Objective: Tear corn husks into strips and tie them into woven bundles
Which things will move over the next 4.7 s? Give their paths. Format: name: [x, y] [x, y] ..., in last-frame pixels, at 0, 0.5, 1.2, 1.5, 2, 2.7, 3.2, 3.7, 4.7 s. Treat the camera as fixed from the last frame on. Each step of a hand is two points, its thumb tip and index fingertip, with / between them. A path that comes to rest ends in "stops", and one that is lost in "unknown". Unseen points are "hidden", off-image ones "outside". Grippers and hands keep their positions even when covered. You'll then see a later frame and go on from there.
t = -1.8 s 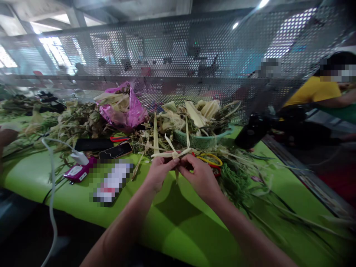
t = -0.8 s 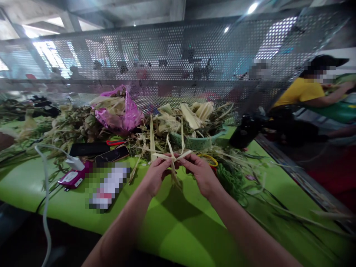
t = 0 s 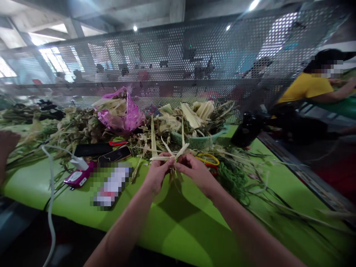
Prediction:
knotted corn husk strips: [173, 158] [174, 160] [176, 158] [179, 158] [180, 159] [183, 165] [180, 157] [182, 158] [181, 162]
left hand: [175, 159]/[173, 158] [174, 157]/[172, 160] [177, 161]/[176, 159] [180, 162]/[177, 162] [181, 162]/[180, 163] [187, 166]/[187, 169] [175, 157]/[176, 159] [178, 158]/[176, 163] [183, 163]/[185, 164]
right hand: [177, 161]/[179, 163] [177, 164]/[181, 165] [178, 160]/[178, 159] [182, 158]/[182, 159] [184, 156]/[184, 156] [183, 158]/[186, 157] [181, 156]/[181, 158] [181, 157]/[184, 159] [184, 158]/[184, 159]

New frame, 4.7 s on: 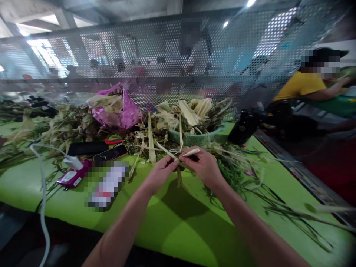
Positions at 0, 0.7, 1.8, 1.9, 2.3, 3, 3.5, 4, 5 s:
knotted corn husk strips: [179, 160] [179, 160] [175, 158] [176, 159] [171, 155] [167, 153] [166, 153] [174, 161] [172, 159]
left hand: [181, 161]/[183, 162] [182, 165]/[181, 170] [175, 159]/[177, 161] [177, 160]/[178, 161] [172, 154]/[172, 156] [166, 152]/[167, 154] [167, 152]/[167, 154] [178, 162]/[177, 165] [176, 160]/[176, 159]
right hand: [182, 156]/[182, 157] [182, 155]/[183, 156] [178, 159]/[177, 158] [177, 160]/[176, 156] [181, 155]/[184, 152] [172, 162]/[176, 165] [174, 163]/[175, 164] [177, 159]/[178, 161] [177, 161]/[176, 160]

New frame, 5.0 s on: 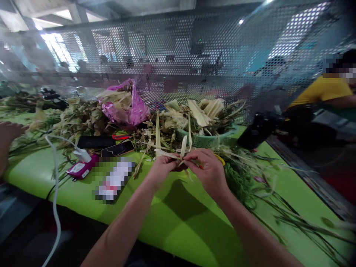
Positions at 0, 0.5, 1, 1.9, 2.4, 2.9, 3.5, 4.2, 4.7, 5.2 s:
left hand: [185, 161]/[185, 160] [184, 160]/[183, 160] [180, 163]/[181, 163] [183, 159]/[183, 162] [181, 169]/[179, 171] [182, 166]/[184, 174] [184, 164]/[182, 168] [181, 165]/[182, 161] [182, 165]/[182, 162] [185, 165]/[180, 165]

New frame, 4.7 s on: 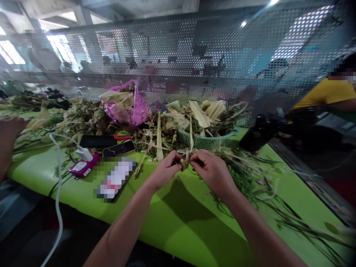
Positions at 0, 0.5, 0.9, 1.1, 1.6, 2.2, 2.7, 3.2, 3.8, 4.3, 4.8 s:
knotted corn husk strips: [185, 162] [183, 162] [182, 161] [185, 161] [184, 161] [187, 159] [185, 162] [182, 155] [183, 156] [190, 164] [197, 172]
left hand: [183, 166]/[183, 163] [186, 165]/[181, 166] [187, 165]/[183, 165] [185, 163]/[183, 161] [189, 165]/[182, 164] [188, 164]/[179, 166] [185, 167]/[185, 163] [185, 158]/[184, 158] [183, 158]/[184, 159] [188, 167]/[193, 168] [191, 177]/[197, 179]
right hand: [192, 162]/[191, 164] [190, 163]/[187, 163] [188, 163]/[185, 160] [192, 160]/[190, 157] [189, 161]/[187, 157] [190, 156]/[191, 157] [188, 159]/[189, 159] [187, 158]/[188, 157] [191, 157]/[189, 156] [195, 156]/[196, 149] [192, 158]/[195, 160]

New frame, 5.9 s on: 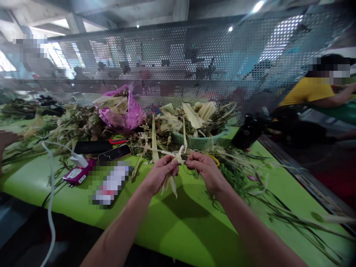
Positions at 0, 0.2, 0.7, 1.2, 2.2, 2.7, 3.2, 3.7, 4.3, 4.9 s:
knotted corn husk strips: [178, 159] [183, 163] [183, 165] [187, 175] [173, 157] [170, 157] [171, 155] [176, 156] [180, 160] [183, 162]
left hand: [179, 161]/[179, 163] [184, 166]/[184, 168] [188, 171]/[192, 169] [191, 177]/[193, 180] [173, 156]/[175, 158] [170, 155]/[174, 159] [173, 155]/[175, 164] [175, 158]/[177, 164] [179, 159]/[180, 167] [185, 165]/[186, 171]
right hand: [186, 161]/[190, 166] [185, 158]/[185, 159] [187, 157]/[189, 156] [182, 163]/[183, 165] [180, 163]/[182, 165] [181, 163]/[183, 166] [180, 164]/[181, 168] [181, 158]/[179, 160] [188, 155]/[190, 160] [184, 159]/[185, 161]

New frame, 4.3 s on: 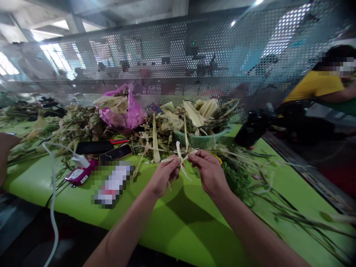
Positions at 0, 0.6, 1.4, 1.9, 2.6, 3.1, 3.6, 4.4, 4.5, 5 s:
knotted corn husk strips: [181, 159] [185, 161] [175, 156] [174, 156] [180, 156] [180, 158] [179, 159] [178, 158] [177, 158] [181, 159]
left hand: [180, 158]/[181, 166] [187, 165]/[188, 170] [176, 155]/[180, 153] [175, 155]/[179, 156] [181, 159]/[182, 156] [181, 161]/[184, 162] [180, 164]/[179, 170] [178, 157]/[178, 164] [178, 157]/[178, 164] [185, 163]/[186, 168]
right hand: [189, 154]/[192, 159] [185, 159]/[187, 160] [178, 159]/[178, 163] [177, 163]/[175, 160] [181, 157]/[181, 161] [182, 157]/[183, 160] [183, 160]/[184, 160] [180, 161]/[181, 157] [180, 161]/[181, 157] [184, 158]/[185, 160]

